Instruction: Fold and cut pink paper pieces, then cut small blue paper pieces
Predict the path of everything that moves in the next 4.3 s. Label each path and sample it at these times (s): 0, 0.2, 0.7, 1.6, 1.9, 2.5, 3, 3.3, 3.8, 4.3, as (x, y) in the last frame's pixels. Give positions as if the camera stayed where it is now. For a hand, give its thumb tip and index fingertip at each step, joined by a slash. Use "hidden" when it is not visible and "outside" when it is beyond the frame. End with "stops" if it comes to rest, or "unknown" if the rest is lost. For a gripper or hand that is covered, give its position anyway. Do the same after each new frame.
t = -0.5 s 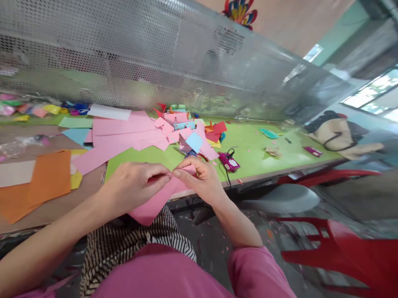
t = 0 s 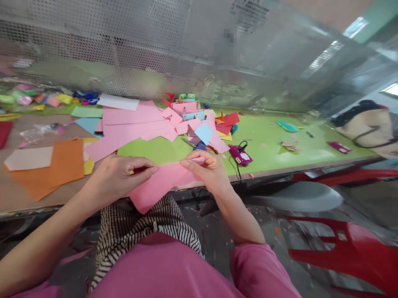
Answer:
pink paper sheet: (160, 183) (156, 177) (150, 172) (140, 189) (141, 194) (150, 188) (136, 188) (134, 190) (122, 189) (144, 170)
left hand: (154, 168)/(155, 171) (132, 165)/(134, 169) (112, 156)/(114, 149) (153, 164)/(151, 167) (157, 170)/(154, 172) unknown
right hand: (178, 161)/(181, 163) (179, 154)/(184, 157) (175, 146)/(182, 149) (153, 165)/(157, 167) (160, 169)/(160, 167) (180, 161)/(181, 166) (157, 159)/(159, 162) (150, 160)/(153, 162) (166, 143)/(168, 148) (157, 135)/(163, 144)

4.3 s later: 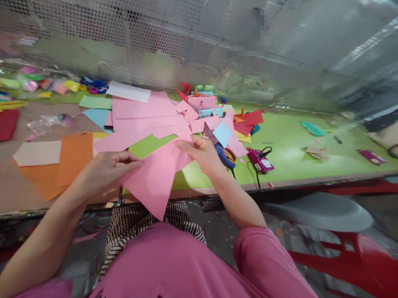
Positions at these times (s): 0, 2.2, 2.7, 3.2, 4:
pink paper sheet: (157, 175) (147, 162) stops
red and yellow scissors: (228, 156) (228, 156) (228, 156) (228, 156) (198, 204)
blue glue gun: (224, 156) (239, 155) (241, 154) (244, 163) (244, 165)
left hand: (142, 163)/(140, 168) (153, 179)/(150, 162) (148, 182)/(144, 163) (146, 182)/(145, 163) (157, 189)/(153, 166)
right hand: (175, 140)/(180, 148) (240, 161)/(238, 154) (244, 161)/(240, 154) (241, 166)/(238, 158) (210, 225)/(192, 215)

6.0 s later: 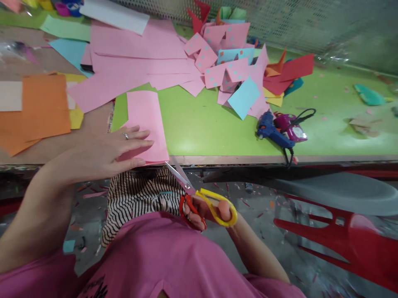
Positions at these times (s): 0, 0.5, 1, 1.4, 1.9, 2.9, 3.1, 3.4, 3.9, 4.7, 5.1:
pink paper sheet: (146, 126) (144, 124) (138, 131) (134, 131) (137, 134) (137, 139) (136, 137) (136, 138) (144, 162) (144, 130) (136, 136)
red and yellow scissors: (196, 196) (185, 194) (189, 185) (185, 182) (187, 181) (185, 180) (182, 178) (182, 179) (190, 192) (205, 180) (208, 205)
left hand: (144, 159)/(152, 144) (151, 149)/(149, 150) (158, 161)/(153, 152) (159, 155)/(152, 131) (161, 161)/(157, 136) (164, 156)/(158, 130) (164, 155)/(158, 131) (164, 157)/(159, 131) (159, 164)/(153, 134) (129, 96)/(123, 81) (128, 139)/(120, 123)
right hand: (226, 205)/(187, 212) (218, 201)/(176, 213) (219, 188)/(177, 206) (213, 182)/(172, 202) (216, 178)/(175, 197) (211, 177)/(169, 197) (212, 175)/(168, 195) (212, 175)/(171, 198) (215, 189)/(174, 208) (234, 201)/(184, 187) (255, 253)/(183, 205)

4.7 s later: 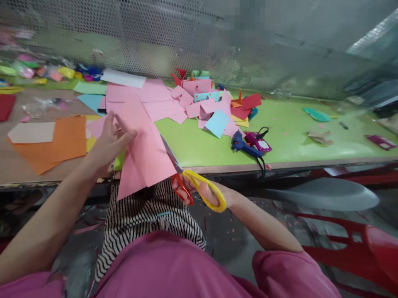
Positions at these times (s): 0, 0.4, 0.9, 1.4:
pink paper sheet: (142, 151) (134, 154) (133, 158) (126, 156)
red and yellow scissors: (187, 178) (189, 192) (191, 191) (194, 191)
left hand: (134, 126)/(129, 117) (132, 152)/(126, 143) (140, 165)/(137, 154) (131, 151)/(132, 139)
right hand: (204, 186)/(175, 190) (216, 213)/(173, 203) unknown

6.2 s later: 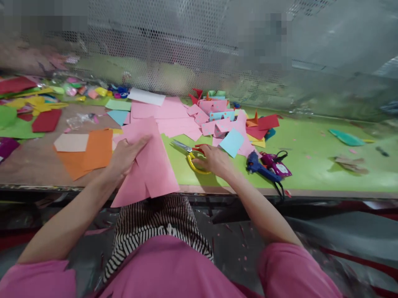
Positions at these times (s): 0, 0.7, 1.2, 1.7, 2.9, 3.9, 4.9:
pink paper sheet: (148, 166) (159, 158) (161, 157) (159, 148) (145, 149) (166, 139) (179, 136)
red and yellow scissors: (194, 155) (210, 143) stops
right hand: (194, 160)/(196, 151) (180, 125)/(181, 130) (185, 122)/(184, 126) (189, 128)/(192, 142) (179, 153)/(179, 143) (182, 144)/(184, 131) (192, 120)/(194, 129)

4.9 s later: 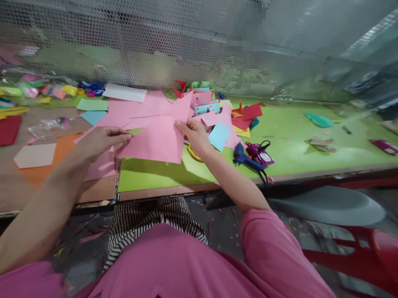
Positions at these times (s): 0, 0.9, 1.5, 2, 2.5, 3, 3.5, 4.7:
pink paper sheet: (162, 137) (159, 143) (163, 147) (170, 127) (166, 163) (150, 162) (150, 159) (160, 155)
left hand: (130, 136)/(128, 133) (142, 143)/(140, 145) (146, 132)/(145, 135) (136, 122)/(139, 117) (156, 179)/(160, 175) (166, 170)/(167, 172) (148, 171)/(151, 176) (127, 142)/(127, 145)

